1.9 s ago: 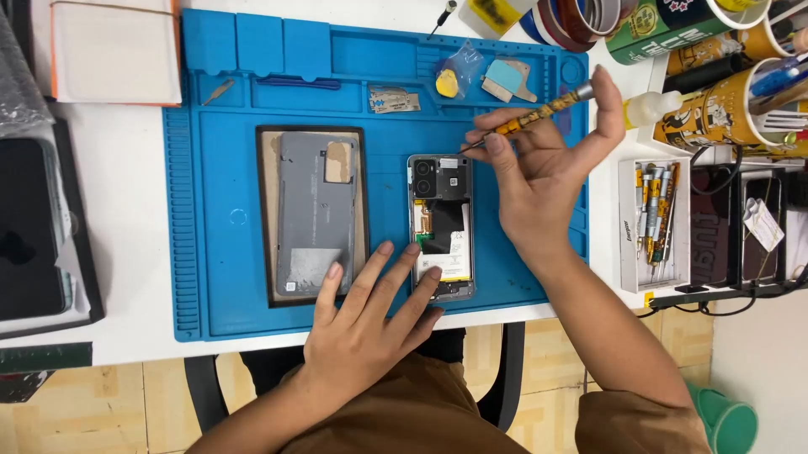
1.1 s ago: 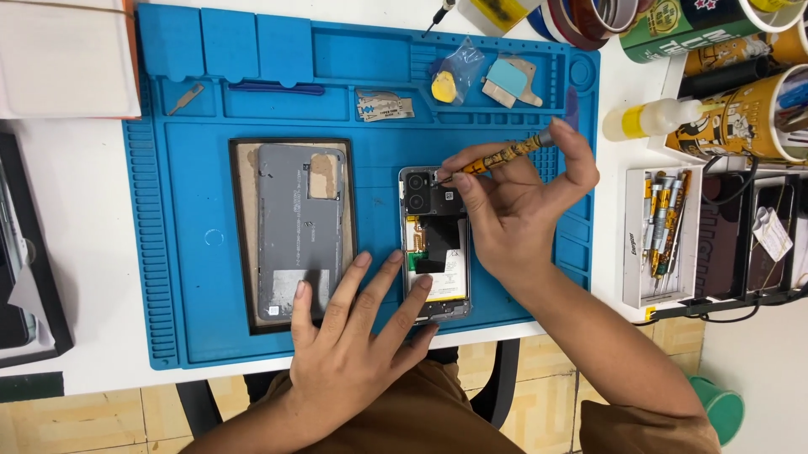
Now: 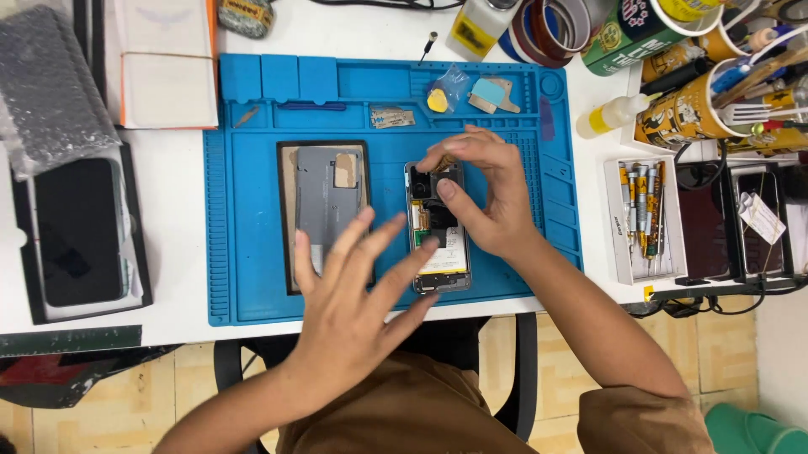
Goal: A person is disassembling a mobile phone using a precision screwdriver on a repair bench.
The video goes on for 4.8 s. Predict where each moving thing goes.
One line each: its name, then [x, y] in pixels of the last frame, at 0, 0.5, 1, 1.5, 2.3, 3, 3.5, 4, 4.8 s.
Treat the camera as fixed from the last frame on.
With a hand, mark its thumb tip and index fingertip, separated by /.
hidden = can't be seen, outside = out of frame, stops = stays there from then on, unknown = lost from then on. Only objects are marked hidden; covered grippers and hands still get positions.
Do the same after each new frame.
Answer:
yellow patterned precision screwdriver: [444, 164] [473, 173] [458, 173] [464, 149] [539, 117] [506, 147] [503, 144] [470, 163] [488, 149]
left hand: [435, 292]/[429, 242] [448, 153]/[474, 94] [441, 167]/[451, 80] [418, 148]/[427, 127] [433, 178]/[428, 171] [409, 182]/[421, 163] [411, 186]/[420, 168] [423, 186]/[425, 172] [333, 198]/[323, 187]
right hand: [443, 183]/[451, 157] [487, 185]/[476, 156] [457, 192]/[460, 157] [458, 168]/[481, 120] [509, 133]/[582, 82] [487, 160]/[540, 115] [486, 158]/[534, 115] [462, 170]/[481, 142] [485, 165]/[498, 128]

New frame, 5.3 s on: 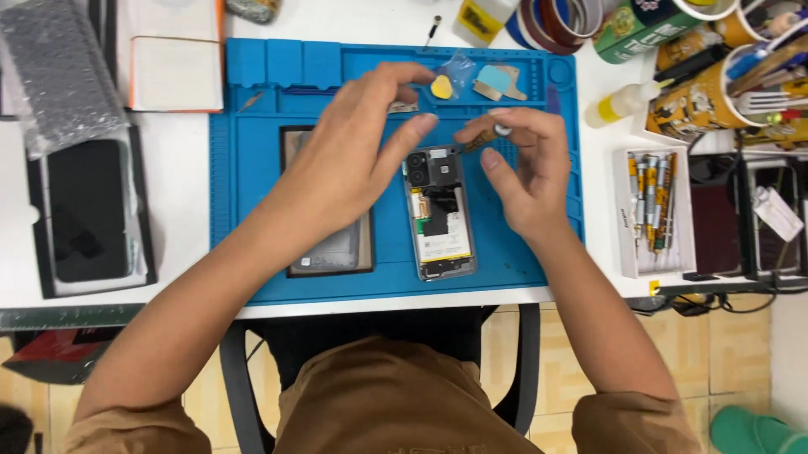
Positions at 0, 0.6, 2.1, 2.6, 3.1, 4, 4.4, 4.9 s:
yellow patterned precision screwdriver: [482, 137] [480, 132] [492, 87] [455, 109] [441, 108] [438, 115] [436, 113] [430, 118]
left hand: [429, 123]/[430, 81] [459, 116]/[474, 39] [326, 200]/[337, 181] [368, 130]/[367, 121] [410, 67]/[413, 46] [440, 134]/[453, 114] [427, 132]/[450, 106] [381, 82]/[412, 67]
right hand: [486, 149]/[496, 120] [483, 139]/[500, 108] [459, 119]/[520, 40] [438, 131]/[478, 84] [436, 128]/[453, 85] [459, 131]/[449, 89] [454, 131]/[447, 84] [447, 130]/[451, 93]

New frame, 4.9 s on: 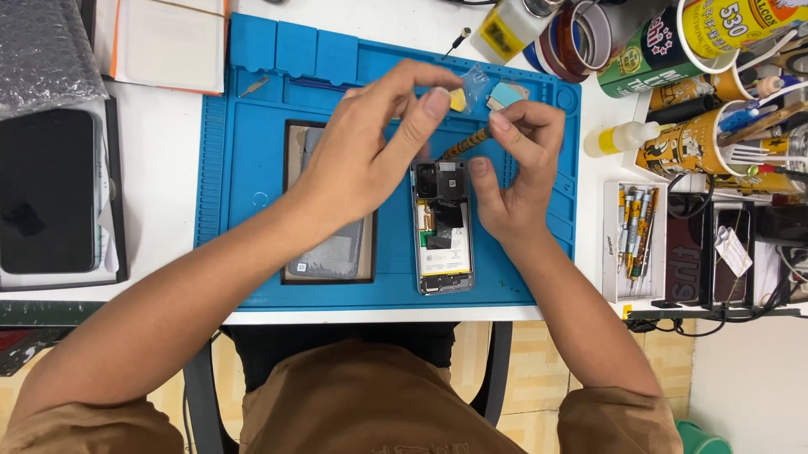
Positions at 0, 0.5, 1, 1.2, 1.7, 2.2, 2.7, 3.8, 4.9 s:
yellow patterned precision screwdriver: [468, 143] [464, 144] [499, 125] [500, 129] [469, 131] [446, 153] [452, 145] [442, 148] [458, 138]
left hand: [442, 106]/[461, 90] [449, 123]/[465, 83] [427, 168]/[430, 151] [434, 169]/[426, 158] [352, 192]/[348, 183] [417, 160]/[440, 122] [456, 167]/[451, 145] [471, 171]/[447, 141] [406, 148]/[411, 138]
right hand: [482, 156]/[496, 121] [455, 153]/[486, 123] [468, 145]/[542, 96] [469, 146]/[548, 100] [446, 150]/[496, 107] [436, 172]/[473, 140] [459, 168]/[474, 131] [460, 174]/[468, 134] [441, 156]/[486, 117]

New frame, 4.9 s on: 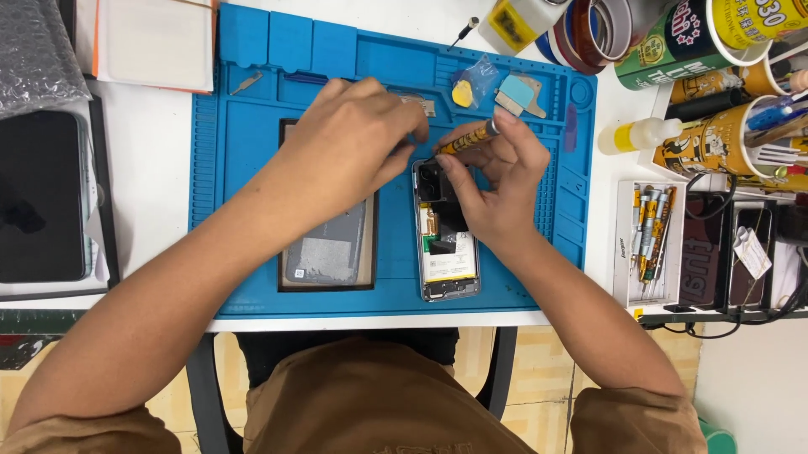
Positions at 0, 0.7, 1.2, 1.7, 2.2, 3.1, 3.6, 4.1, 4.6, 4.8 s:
yellow patterned precision screwdriver: [463, 141] [506, 119] [521, 103] [513, 105] [512, 104] [496, 169] [482, 172] [502, 168] [475, 172] [473, 165]
left hand: [408, 149]/[413, 139] [418, 169]/[418, 158] [413, 151]/[424, 146] [423, 145]/[424, 144] [411, 137]/[417, 145] [335, 186]/[349, 176] [427, 274]/[439, 263] [420, 272]/[437, 261] [424, 265]/[434, 263] [426, 266]/[436, 259]
right hand: [445, 159]/[494, 120] [482, 136]/[561, 87] [495, 120]/[579, 71] [490, 121]/[569, 72] [487, 120]/[565, 70] [465, 167]/[470, 161] [462, 165]/[471, 160] [475, 161]/[476, 159] [460, 162]/[469, 159] [462, 163]/[469, 157]

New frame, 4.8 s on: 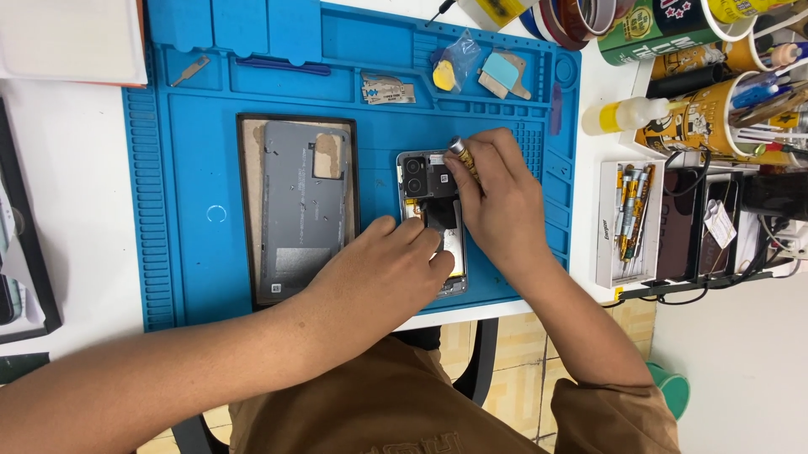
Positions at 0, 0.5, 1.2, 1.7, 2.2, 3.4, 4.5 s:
yellow patterned precision screwdriver: [466, 159] [474, 171] [466, 159] [542, 201] [551, 187] [490, 204] [488, 204]
left hand: [419, 268]/[430, 260] [413, 268]/[426, 264] [412, 273]/[427, 264] [458, 211]/[439, 194] [454, 138]/[462, 132] [462, 153]/[462, 140] [455, 159]/[455, 155]
right hand: [454, 158]/[461, 150] [447, 160]/[459, 155] [450, 159]/[459, 151] [514, 187]/[513, 184] [534, 178]/[536, 145] [475, 209]/[480, 186] [473, 209]/[477, 189]

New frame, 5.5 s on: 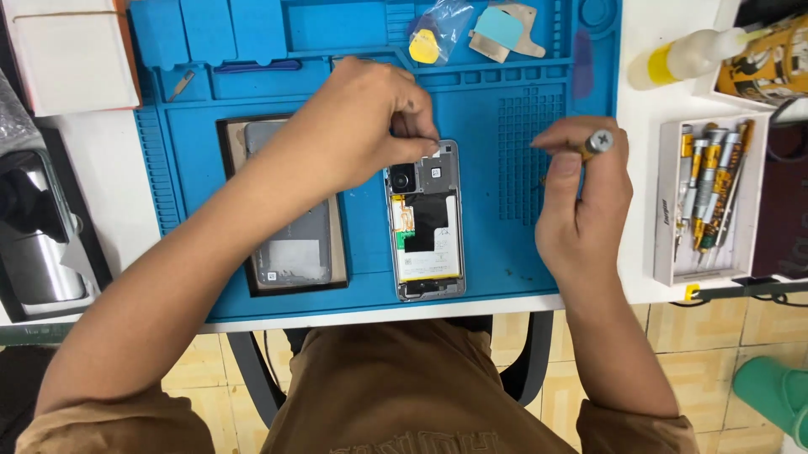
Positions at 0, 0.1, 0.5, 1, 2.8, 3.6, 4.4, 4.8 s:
yellow patterned precision screwdriver: [583, 151] [587, 154] [559, 114] [484, 141] [450, 178] [463, 143] [521, 116] [549, 105]
left hand: [436, 153]/[430, 153] [432, 153]/[427, 152] [426, 156]/[424, 154] [430, 155]/[423, 154] [146, 351]/[72, 320] [420, 159]/[420, 147] [430, 171]/[435, 156] [436, 163]/[437, 156]
right hand: [574, 151]/[544, 142] [554, 156]/[551, 150] [511, 126]/[673, 60] [453, 150]/[531, 113] [452, 192]/[455, 163] [447, 163]/[466, 119] [488, 132]/[563, 63] [512, 124]/[602, 60]

